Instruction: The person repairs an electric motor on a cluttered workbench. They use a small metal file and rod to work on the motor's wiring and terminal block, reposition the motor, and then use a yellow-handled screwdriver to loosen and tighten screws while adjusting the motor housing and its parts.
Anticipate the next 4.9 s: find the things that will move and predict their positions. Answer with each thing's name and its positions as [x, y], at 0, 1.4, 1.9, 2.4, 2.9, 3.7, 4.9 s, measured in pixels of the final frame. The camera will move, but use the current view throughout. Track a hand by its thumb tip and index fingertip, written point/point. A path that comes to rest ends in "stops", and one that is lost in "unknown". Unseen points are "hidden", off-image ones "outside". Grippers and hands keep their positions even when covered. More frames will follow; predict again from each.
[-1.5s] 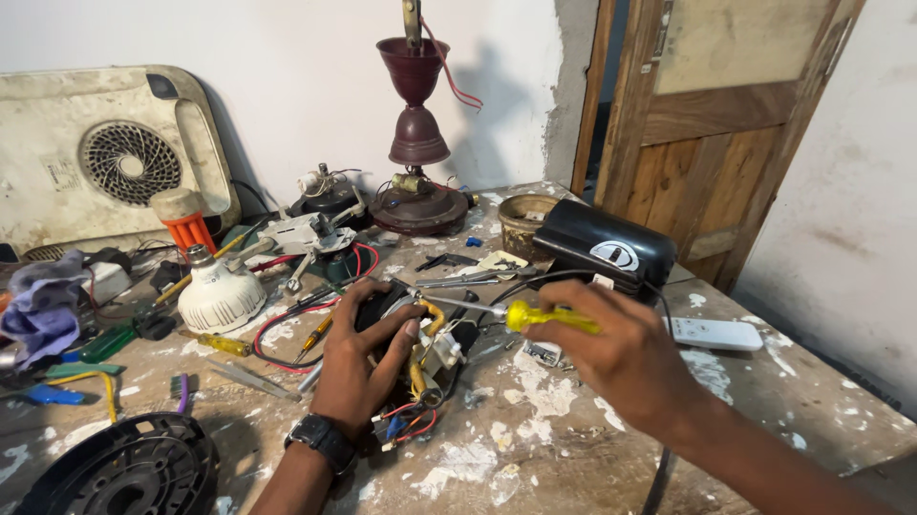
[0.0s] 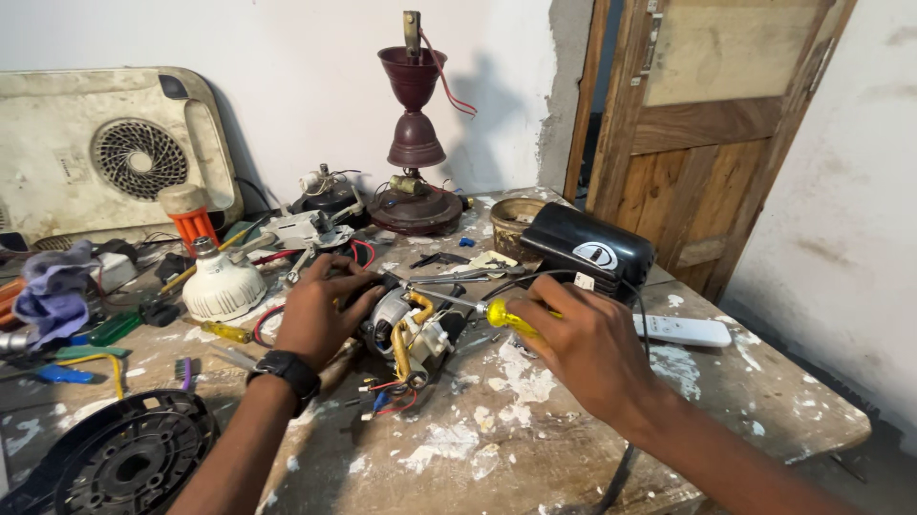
yellow-handled screwdriver: [499, 313] [520, 311] [520, 299] [521, 270] [449, 309] [323, 302] [317, 329]
left hand: [375, 294]/[374, 275] [404, 288]/[419, 279] [406, 284]/[418, 289] [382, 305]/[407, 293] [376, 313]/[380, 276] [299, 247]/[322, 262] [320, 330]/[314, 328]
right hand: [518, 342]/[512, 306] [548, 327]/[518, 293] [548, 301]/[519, 279] [492, 284]/[493, 275] [466, 321]/[442, 305] [436, 276]/[425, 284] [410, 308]/[419, 306]

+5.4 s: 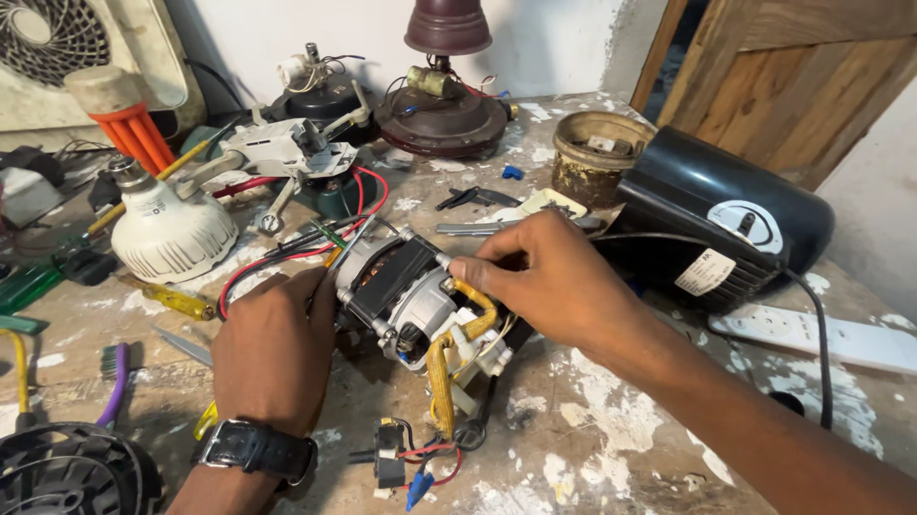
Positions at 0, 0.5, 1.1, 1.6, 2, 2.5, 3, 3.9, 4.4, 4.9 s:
yellow-handled screwdriver: [330, 263] [334, 264] [340, 259] [313, 231] [358, 274] [524, 226] [568, 186] [558, 209] [555, 215] [551, 301]
electric motor with wiring: [421, 305] [436, 302] [438, 302] [429, 303] [431, 310] [433, 317] [414, 305] [400, 303] stops
left hand: [330, 284]/[326, 285] [343, 275]/[336, 284] [347, 275]/[339, 283] [319, 229]/[313, 211] [307, 215]/[314, 185] [437, 318]/[415, 247] [440, 338]/[381, 222] [398, 309]/[362, 223] stops
right hand: [452, 271]/[468, 282] [472, 272]/[479, 282] [474, 272]/[475, 282] [466, 262]/[470, 236] [397, 326]/[360, 318] [534, 212]/[545, 203] [586, 132]/[598, 164] [580, 151]/[598, 193] [573, 164]/[597, 200] [494, 273]/[517, 275]

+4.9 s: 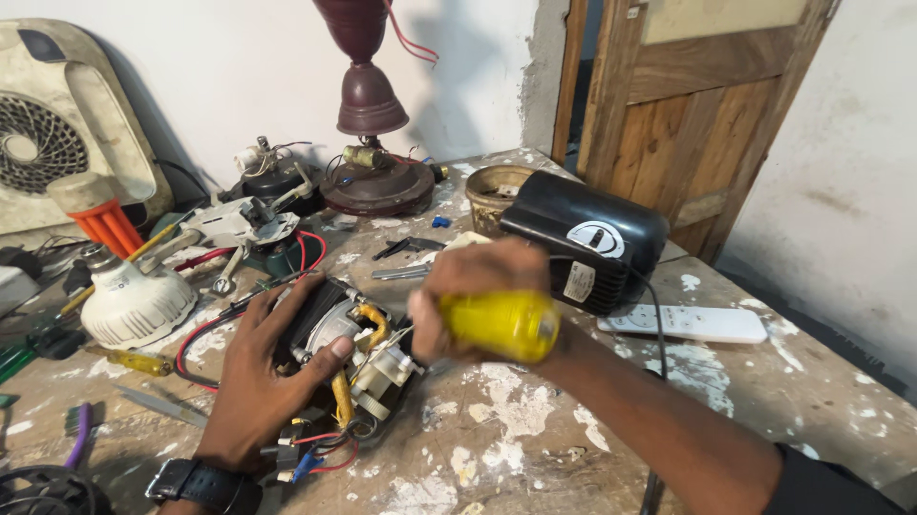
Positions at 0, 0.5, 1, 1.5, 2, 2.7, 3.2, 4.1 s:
yellow-handled screwdriver: [458, 318] [419, 344] [441, 321] [467, 334] [474, 344] [485, 306] [485, 315] [476, 312]
left hand: [347, 347]/[314, 278] [331, 324]/[309, 271] [322, 309]/[312, 270] [335, 316]/[325, 278] [338, 314]/[328, 275] [337, 315]/[327, 277] [337, 313]/[326, 274] [331, 310]/[322, 272]
right hand: [409, 300]/[426, 299] [377, 350]/[408, 330] [415, 347]/[422, 308] [456, 353]/[475, 328] [472, 377]/[472, 371] [495, 334]/[500, 297] [550, 301]/[503, 299] [586, 286]/[487, 297]

